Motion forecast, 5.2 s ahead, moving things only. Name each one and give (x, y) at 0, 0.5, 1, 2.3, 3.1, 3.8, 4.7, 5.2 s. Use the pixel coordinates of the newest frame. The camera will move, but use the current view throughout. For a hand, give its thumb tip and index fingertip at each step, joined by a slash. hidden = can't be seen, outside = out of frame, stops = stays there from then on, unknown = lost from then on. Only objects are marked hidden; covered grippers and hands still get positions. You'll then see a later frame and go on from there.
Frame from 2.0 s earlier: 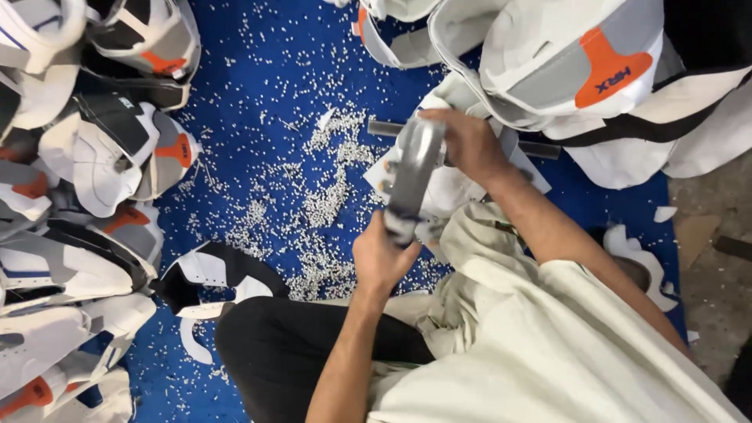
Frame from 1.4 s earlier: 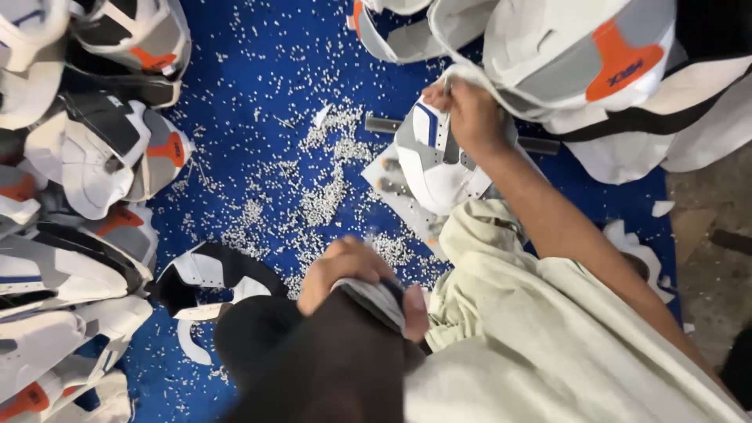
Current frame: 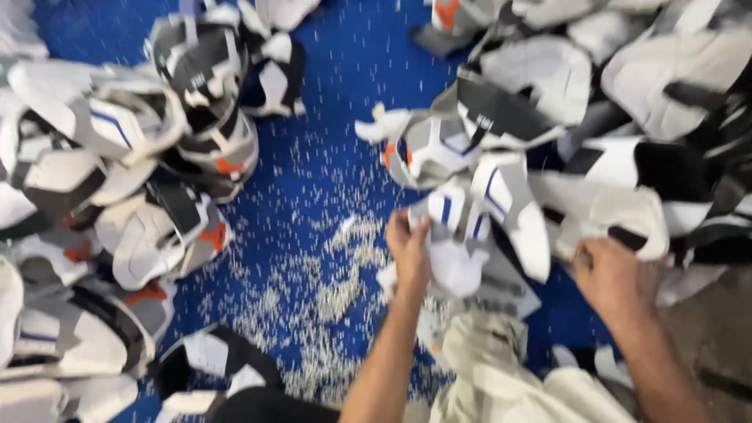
thin metal hole punch: (584, 258) hidden hidden (674, 355) hidden hidden hidden hidden
white and gray shoe upper with blue stripes: (454, 235) (462, 229) (223, 159) hidden hidden hidden hidden hidden
white and gray shoe upper with orange heel: (564, 214) (554, 225) (559, 261) (539, 298) (543, 286) stops
left hand: (428, 219)/(419, 215) (440, 220)/(430, 220) (236, 197)/(219, 190) (477, 241)/(465, 200) (341, 328)/(341, 318) (362, 342)/(362, 329) (354, 323)/(355, 314) unknown
right hand: (575, 256)/(582, 251) (520, 286)/(539, 268) (544, 301)/(565, 306) (640, 335)/(636, 323) outside outside outside outside

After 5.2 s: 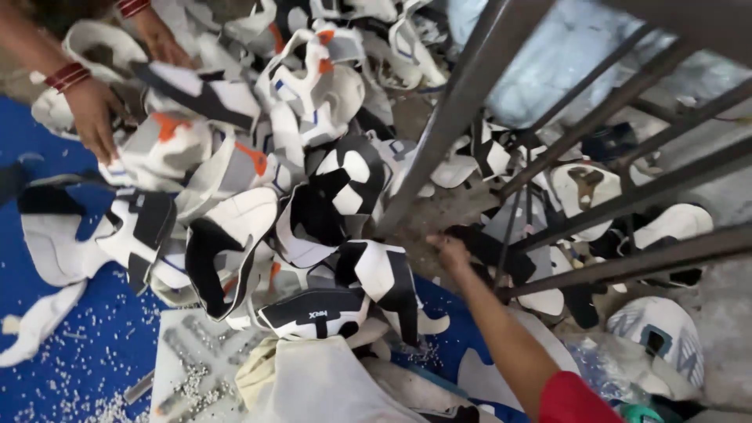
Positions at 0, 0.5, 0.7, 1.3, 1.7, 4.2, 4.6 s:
black and white shoe upper with pale lining: hidden hidden hidden hidden hidden (440, 227) (411, 273)
right hand: (436, 240)/(428, 238) (436, 245)/(430, 238) (452, 218)/(448, 219) (459, 174)/(453, 179) (468, 212)/(473, 204) (420, 261)/(415, 257) (401, 338)/(393, 342)

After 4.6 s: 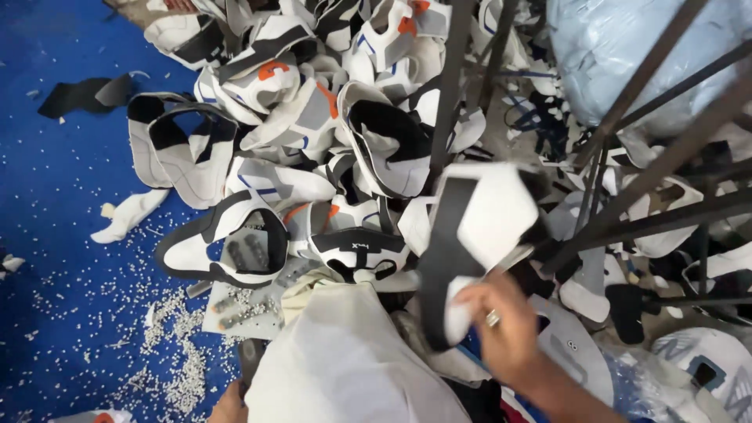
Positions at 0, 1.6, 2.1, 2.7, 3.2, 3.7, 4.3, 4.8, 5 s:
thin metal hole punch: (492, 317) (463, 264) (439, 243) (435, 238) hidden hidden (426, 140) hidden hidden
black and white shoe upper with pale lining: (476, 247) (267, 190) (267, 190) (267, 190) (267, 190) (279, 175) (290, 183) stops
black and white shoe upper with HRX heel: (360, 251) (360, 251) (360, 251) (360, 251) (360, 251) (367, 237) (365, 245) stops
right hand: (470, 294)/(460, 297) (459, 255)/(455, 245) (429, 236)/(431, 228) (423, 233)/(426, 226) (402, 258)/(421, 208) (412, 232)/(416, 190) (398, 131)/(390, 106) (407, 31)/(410, 28) (439, 89)/(430, 92)

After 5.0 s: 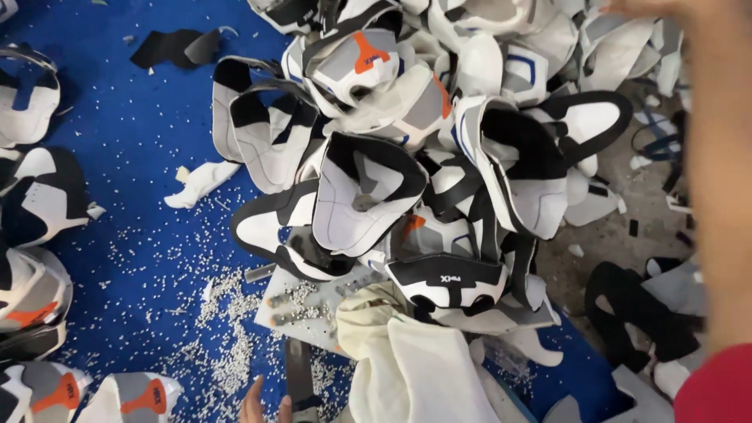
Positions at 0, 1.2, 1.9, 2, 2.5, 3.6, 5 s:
black and white shoe upper with pale lining: (367, 192) (367, 192) (367, 179) (382, 187) (411, 187) (401, 214) (401, 214)
black and white shoe upper with black toe rim: (288, 231) (288, 231) (288, 231) (288, 231) (215, 328) (236, 375) (268, 349)
left hand: (286, 395)/(257, 383) (314, 404)/(292, 375) (283, 313)/(237, 297) (282, 268)/(231, 260) (225, 341)/(191, 330) (240, 410)/(231, 405) (296, 375)/(290, 371)
right hand: (580, 112)/(563, 111) (417, 275)/(383, 247) (305, 212)/(280, 202) (329, 216)/(297, 202) (393, 233)/(369, 222) (354, 147)/(348, 137) (483, 339)/(478, 317)

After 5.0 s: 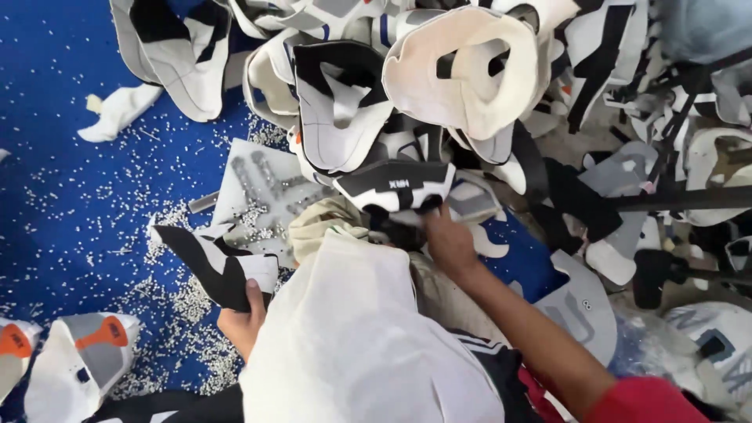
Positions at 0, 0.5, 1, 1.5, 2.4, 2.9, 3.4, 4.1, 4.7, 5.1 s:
thin metal hole punch: hidden (475, 229) (300, 170) hidden hidden hidden hidden hidden hidden hidden
white and gray shoe upper with orange heel: (288, 151) (288, 151) (288, 151) (288, 151) (318, 144) (358, 11) (390, 5) (428, 78) stops
black and white shoe upper with black toe rim: (221, 264) (219, 271) (223, 271) (223, 273) (204, 266) (204, 288) (209, 280) (240, 195) (218, 150) (247, 177)
left hand: (254, 284)/(249, 284) (257, 283)/(256, 296) (273, 272)/(273, 279) (280, 268)/(264, 255) (259, 270)/(242, 260) (258, 283)/(251, 276) (257, 278)/(252, 271) (268, 243)/(222, 223) (210, 211)/(209, 183) (256, 237)/(259, 216)
right hand: (433, 233)/(427, 214) (464, 224)/(453, 212) (282, 173)/(270, 170) (294, 134)/(294, 132) (326, 179)/(309, 161) (412, 72)/(423, 55) (402, 78)/(406, 65) (286, 216)/(252, 182) (262, 152)/(240, 145) (315, 190)/(286, 176)

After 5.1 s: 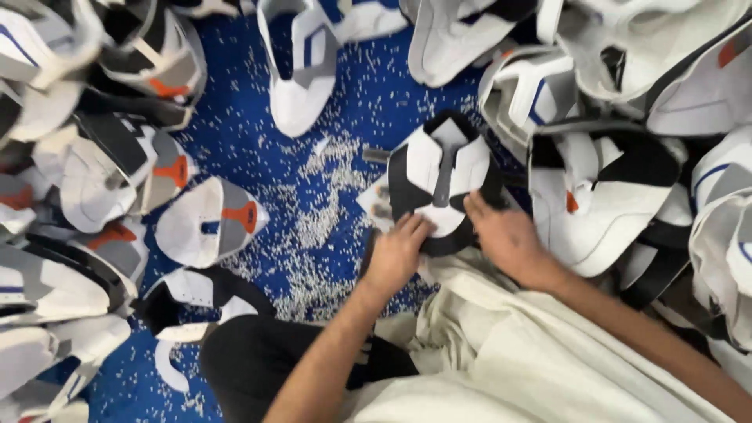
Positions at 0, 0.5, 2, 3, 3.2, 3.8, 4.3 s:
flat metal bar with cloth-wrapped handle: (384, 288) (384, 288) (399, 245) (400, 339) (419, 232) (419, 217) (431, 224)
thin metal hole punch: hidden hidden (449, 197) (449, 186) (450, 193) (466, 162) (472, 153)
left hand: (413, 240)/(430, 225) (425, 264)/(437, 240) (397, 316)/(371, 285) (424, 317)/(398, 300) (419, 296)/(397, 277) (422, 287)/(398, 271) (422, 290)/(401, 271)
right hand: (490, 231)/(471, 198) (491, 239)/(465, 204) (443, 201)/(442, 200) (444, 192)/(442, 193) (455, 194)/(446, 192) (460, 160)/(457, 165) (470, 147)/(468, 156)

